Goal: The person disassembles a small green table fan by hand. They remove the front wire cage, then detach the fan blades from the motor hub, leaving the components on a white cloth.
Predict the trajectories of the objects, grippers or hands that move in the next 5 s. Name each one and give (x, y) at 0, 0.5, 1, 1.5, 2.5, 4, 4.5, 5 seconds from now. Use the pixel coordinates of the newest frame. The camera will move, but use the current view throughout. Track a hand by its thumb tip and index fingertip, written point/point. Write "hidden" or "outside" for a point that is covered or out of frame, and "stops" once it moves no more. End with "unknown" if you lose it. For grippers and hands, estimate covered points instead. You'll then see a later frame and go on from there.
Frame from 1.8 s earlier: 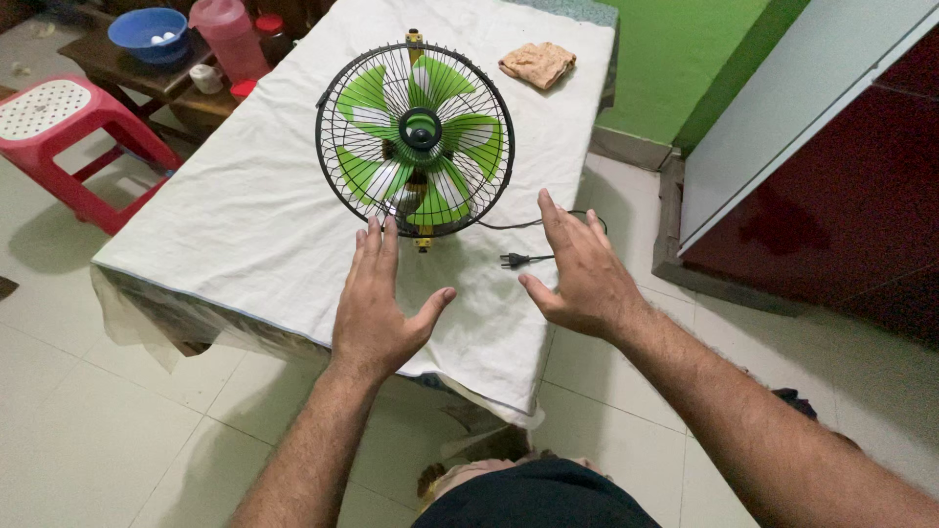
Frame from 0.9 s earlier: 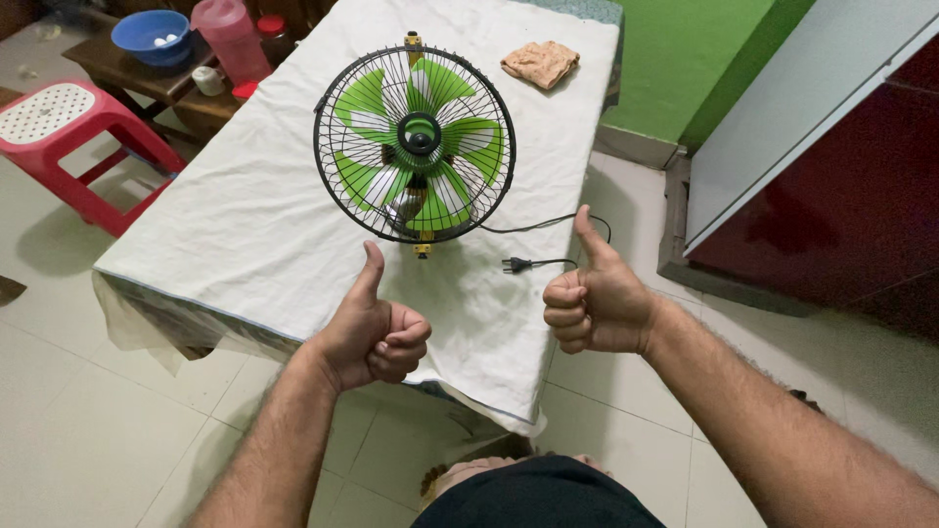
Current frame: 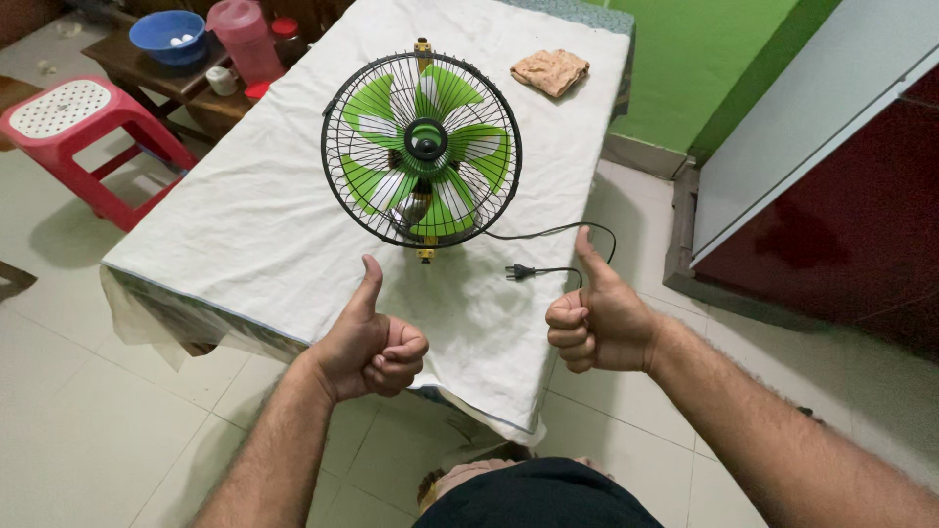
small green table fan with black wire cage: (423, 150) (423, 150) (423, 150) (423, 150) (419, 148) (427, 169) stops
left hand: (364, 257)/(376, 345) (365, 262)/(386, 352) (389, 282)/(422, 369) (403, 277)/(439, 341) (366, 169)/(368, 184) (355, 187)/(349, 198) (354, 266)/(355, 271) (366, 225)/(365, 252)
right hand: (589, 227)/(595, 310) (596, 217)/(605, 299) (604, 211)/(621, 288) (564, 250)/(591, 290) (500, 146)/(496, 166) (500, 190)/(502, 191) (515, 172)/(506, 169) (507, 141)/(499, 143)

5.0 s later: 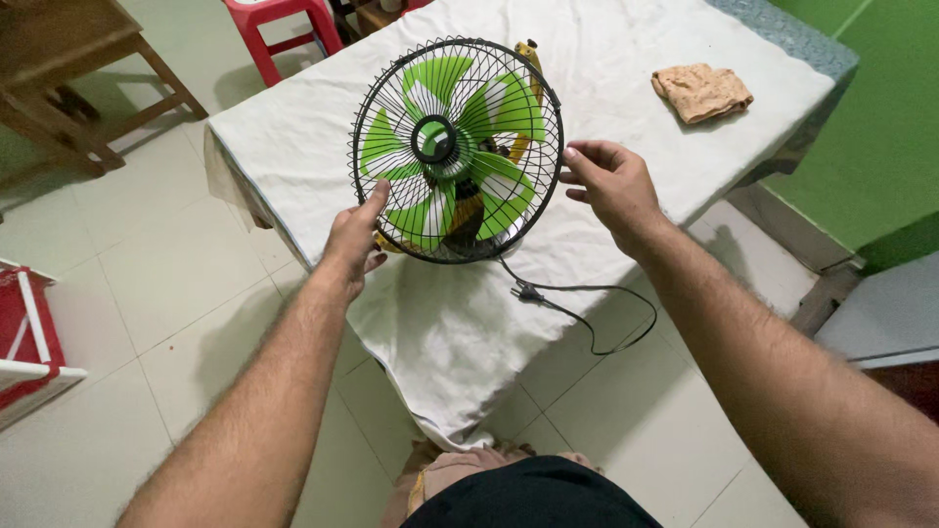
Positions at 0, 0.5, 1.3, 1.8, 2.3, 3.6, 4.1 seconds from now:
small green table fan with black wire cage: (458, 153) (451, 143) (456, 143) (460, 146) (457, 157) (453, 153) (446, 137)
left hand: (382, 184)/(389, 207) (374, 161)/(411, 178) (498, 155)/(448, 46) (501, 154)/(452, 48) (534, 98)/(502, 52) (529, 114)/(510, 61) (345, 119)/(317, 114)
right hand: (568, 153)/(565, 151) (577, 94)/(562, 96) (570, 86)/(560, 98) (572, 88)/(565, 97) (561, 94)/(551, 101) (559, 99)/(552, 109) (558, 95)/(549, 98)

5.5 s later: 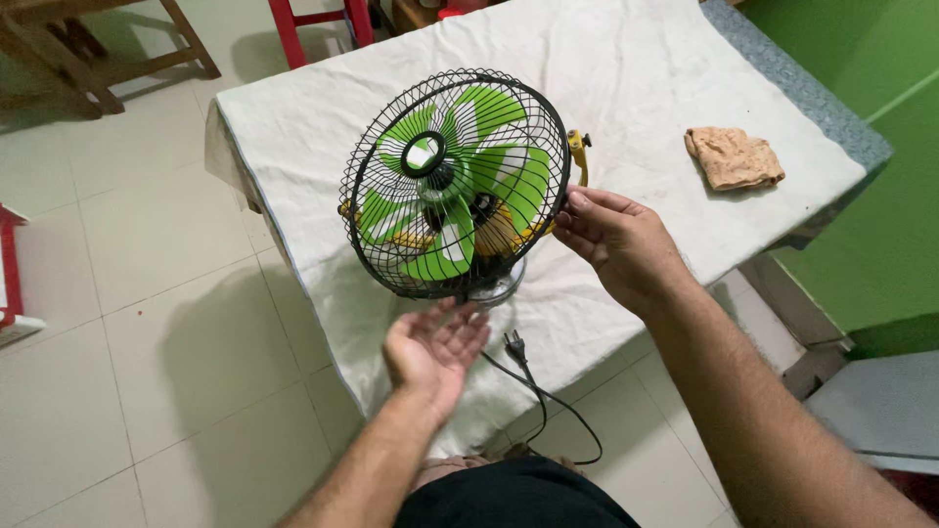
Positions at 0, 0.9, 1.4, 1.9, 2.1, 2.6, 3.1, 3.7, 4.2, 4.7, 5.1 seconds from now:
small green table fan with black wire cage: (456, 186) (466, 188) (469, 186) (473, 187) (471, 189) (462, 178) (465, 186) (467, 186) (467, 192) (466, 204) (462, 206)
left hand: (414, 310)/(454, 304) (478, 230)/(517, 229) (483, 232)/(519, 231) (490, 236)/(527, 236) (488, 235)/(526, 235) (601, 305)/(572, 286) (546, 240)/(575, 162) (550, 242)/(578, 168) (559, 199)/(569, 165) (571, 196)/(571, 194) (570, 198)/(576, 197)
right hand: (582, 197)/(565, 193) (577, 200)/(562, 198) (585, 203)/(572, 203) (591, 204)/(577, 206) (590, 205)/(575, 207) (606, 171)/(604, 170) (571, 206)/(567, 194) (570, 211)/(567, 197) (570, 213)/(563, 200) (579, 213)/(566, 208) (583, 212)/(572, 211)

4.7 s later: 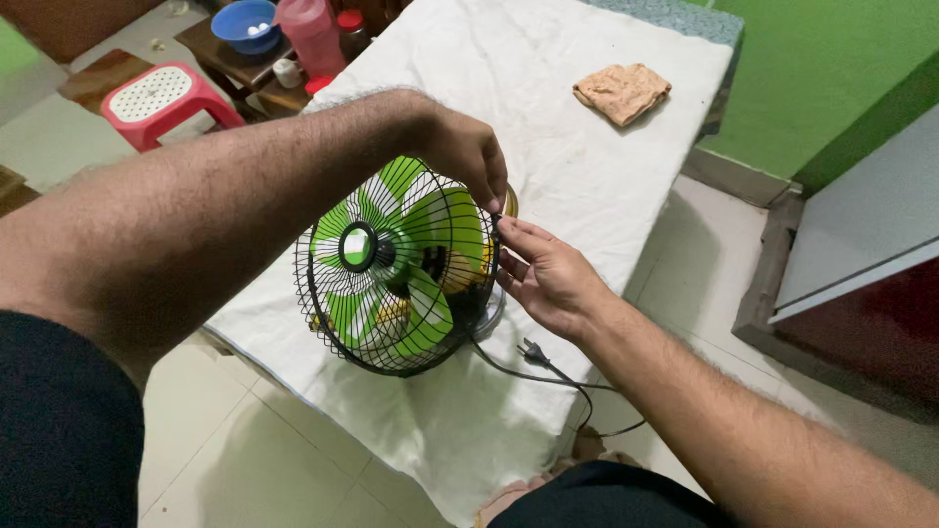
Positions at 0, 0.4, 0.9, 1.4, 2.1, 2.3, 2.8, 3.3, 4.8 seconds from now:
small green table fan with black wire cage: (403, 264) (401, 267) (397, 264) (398, 267) (385, 254) (394, 245) stops
left hand: (492, 211)/(492, 206) (493, 214)/(498, 207) (490, 210)/(497, 205) (490, 210)/(497, 201) (486, 203)/(469, 158) (505, 313)/(425, 270) (483, 308)/(426, 266) (477, 304)/(439, 263) (501, 226)/(419, 160)
right hand: (508, 223)/(494, 222) (511, 218)/(500, 221) (506, 216)/(497, 218) (508, 218)/(498, 217) (509, 203)/(498, 211) (510, 215)/(495, 208) (504, 203)/(492, 204) (505, 196)/(496, 204) (504, 195)/(490, 201)

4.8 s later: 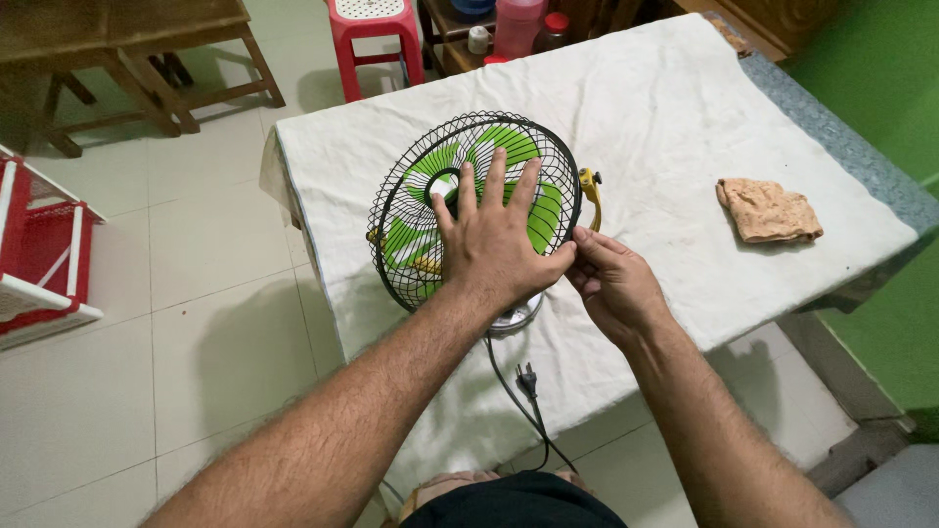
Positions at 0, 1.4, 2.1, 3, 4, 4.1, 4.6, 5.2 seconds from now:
left hand: (565, 252)/(532, 160) (529, 288)/(563, 179) (530, 290)/(562, 181) (529, 291)/(561, 182) (529, 290)/(558, 178) (535, 288)/(557, 172) (412, 197)/(375, 176) (371, 222)/(411, 239)
right hand: (585, 233)/(570, 231) (582, 238)/(576, 226) (581, 243)/(579, 231) (579, 256)/(583, 244) (560, 267)/(567, 258) (560, 271)/(568, 260) (603, 276)/(589, 273) (507, 258)/(541, 263)

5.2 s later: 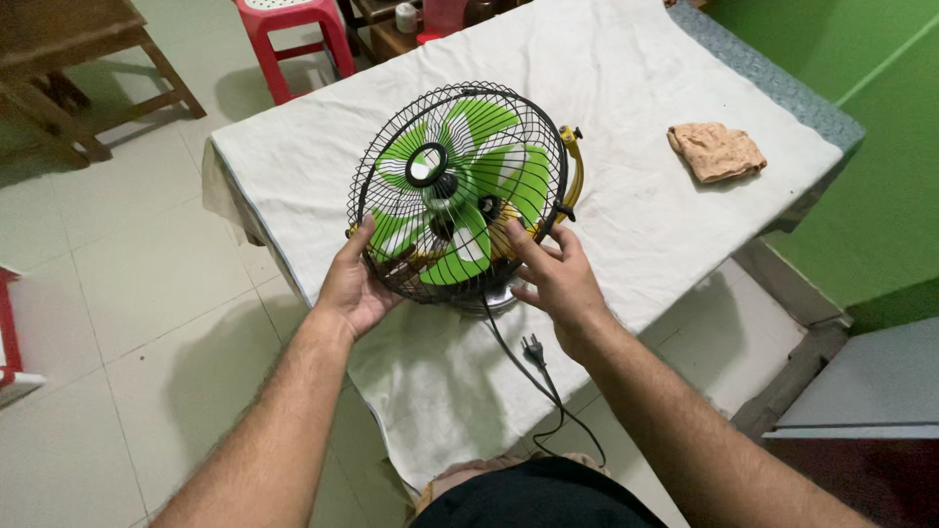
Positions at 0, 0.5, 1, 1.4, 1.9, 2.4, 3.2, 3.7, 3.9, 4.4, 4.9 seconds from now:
small green table fan with black wire cage: (459, 194) (466, 195) (494, 214) (486, 212) (495, 210) (497, 218) (485, 212) (454, 195) (451, 194) (459, 204) (459, 208)
left hand: (367, 215)/(405, 227) (423, 268)/(444, 274) (371, 279)/(418, 315) (382, 171)/(402, 185) (390, 162)/(403, 152) (394, 160)/(405, 158) (388, 163)/(411, 143) (407, 206)/(439, 174) (409, 209)/(452, 195) (418, 216)/(446, 188) (417, 218)/(445, 191)
right hand: (516, 228)/(543, 229) (544, 191)/(566, 179) (583, 195)/(563, 168) (590, 190)/(564, 200) (596, 202)/(591, 207) (602, 208)/(604, 204) (581, 218)/(609, 236) (412, 134)/(415, 114) (404, 146)/(412, 141) (404, 157)/(411, 155) (396, 155)/(403, 153)

